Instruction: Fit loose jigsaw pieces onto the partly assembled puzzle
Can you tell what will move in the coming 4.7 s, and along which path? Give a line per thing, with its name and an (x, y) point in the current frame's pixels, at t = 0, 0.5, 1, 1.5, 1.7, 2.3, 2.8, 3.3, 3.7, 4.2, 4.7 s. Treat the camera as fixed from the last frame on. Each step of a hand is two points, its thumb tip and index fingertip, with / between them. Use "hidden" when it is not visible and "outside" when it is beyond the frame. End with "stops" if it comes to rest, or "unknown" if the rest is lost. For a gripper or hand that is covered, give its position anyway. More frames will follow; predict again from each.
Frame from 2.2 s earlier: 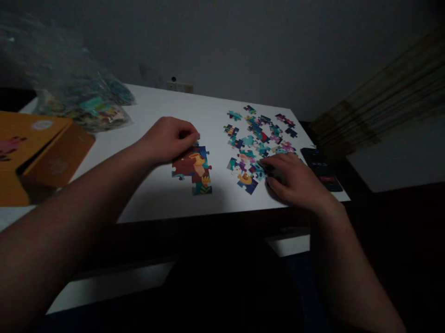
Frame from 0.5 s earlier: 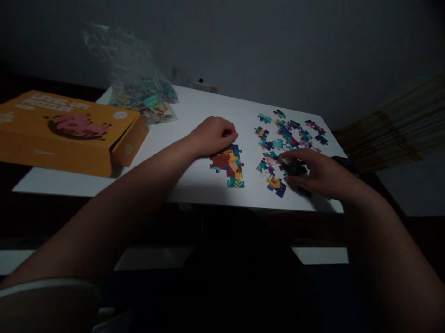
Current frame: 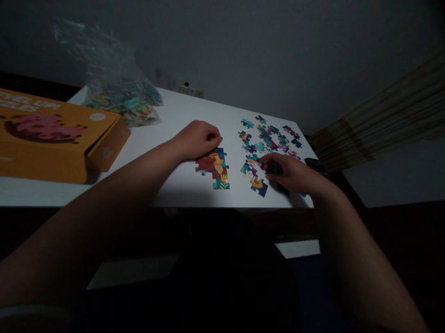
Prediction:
teal leaf-patterned jigsaw piece: (261, 165) (263, 165) (266, 151) (234, 154) (233, 157) (205, 179) stops
left hand: (219, 142)/(218, 146) (219, 142)/(219, 146) (220, 143)/(219, 147) (227, 154)/(224, 151) (227, 154)/(224, 151) (217, 141)/(210, 148) (215, 144)/(214, 151) (216, 144)/(214, 151) (216, 144)/(215, 150) (212, 132)/(213, 137) (206, 130)/(204, 128)
right hand: (266, 177)/(258, 164) (264, 171)/(263, 165) (260, 160)/(267, 143) (237, 150)/(244, 157) (236, 155)/(241, 161) (213, 176)/(209, 177) (212, 186)/(205, 169) (213, 190)/(201, 183) (212, 191)/(208, 185) (224, 186)/(225, 193) (252, 189)/(256, 175)

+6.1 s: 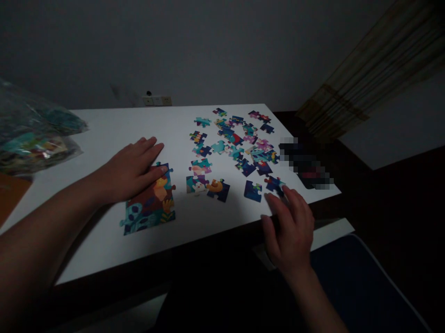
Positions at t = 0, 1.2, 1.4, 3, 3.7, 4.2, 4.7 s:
left hand: (163, 168)/(162, 146) (162, 168)/(162, 148) (163, 168)/(161, 148) (167, 168)/(165, 148) (167, 167)/(168, 150) (159, 155)/(170, 152) (162, 156)/(170, 153)
right hand: (263, 217)/(265, 196) (246, 172)/(237, 172) (270, 162)/(260, 149) (251, 164)/(245, 165) (250, 130)/(250, 118) unknown

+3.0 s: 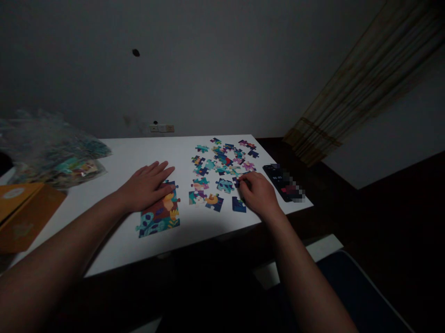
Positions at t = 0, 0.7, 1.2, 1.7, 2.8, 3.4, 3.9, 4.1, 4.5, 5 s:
turquoise jigsaw piece with white patch: (209, 165) (209, 165) (209, 165) (209, 165) (202, 176) (189, 199) stops
left hand: (173, 186)/(172, 169) (174, 184)/(174, 170) (169, 174)/(176, 172) (170, 175)/(176, 173) (174, 180)/(175, 173) (174, 181)/(177, 173) (175, 180)/(177, 172) (176, 180)/(178, 172) (181, 187)/(183, 177) (192, 206)/(194, 176)
right hand: (242, 182)/(237, 183) (241, 155)/(241, 146) unknown

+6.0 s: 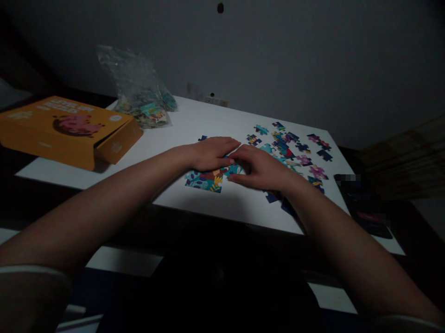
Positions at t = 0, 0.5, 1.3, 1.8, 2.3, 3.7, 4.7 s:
left hand: (233, 163)/(243, 152) (229, 157)/(239, 152) (243, 202)/(248, 170) (237, 188)/(243, 178) (233, 171)/(219, 178) unknown
right hand: (230, 179)/(224, 164) (233, 175)/(220, 174) (264, 140)/(268, 157) (283, 120)/(291, 148) (301, 122)/(295, 148) (281, 131)/(277, 136) (281, 183)/(277, 173)

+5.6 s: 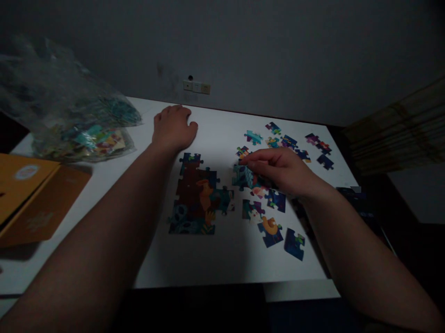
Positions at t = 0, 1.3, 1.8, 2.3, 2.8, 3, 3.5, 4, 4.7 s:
light blue striped jigsaw piece: (243, 177) (279, 192) stops
dark blue jigsaw piece: hidden hidden (273, 156) (275, 163) (262, 157) stops
right hand: (242, 166)/(236, 167) (286, 159)/(275, 158) (280, 160)/(270, 153) (278, 175)/(268, 159) (271, 159)/(268, 154) (287, 143)/(279, 142) (282, 155)/(274, 138) (276, 154)/(269, 142) (304, 149)/(310, 147)

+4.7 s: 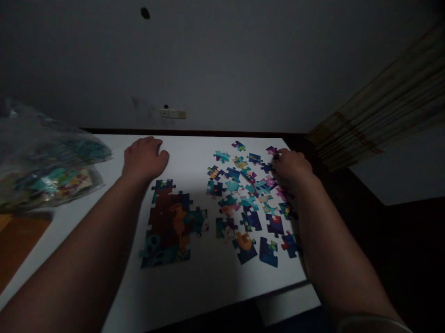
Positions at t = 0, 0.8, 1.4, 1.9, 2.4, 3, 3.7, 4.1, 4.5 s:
purple jigsaw piece with red figure: (280, 157) (213, 199) (235, 181) (252, 180) (252, 182) (264, 173) hidden hidden hidden
right hand: (271, 161)/(276, 157) (213, 191)/(213, 186) (235, 171)/(233, 171) (246, 171)/(251, 173) (249, 171)/(253, 171) (260, 162)/(258, 163) (236, 198)/(229, 188) stops

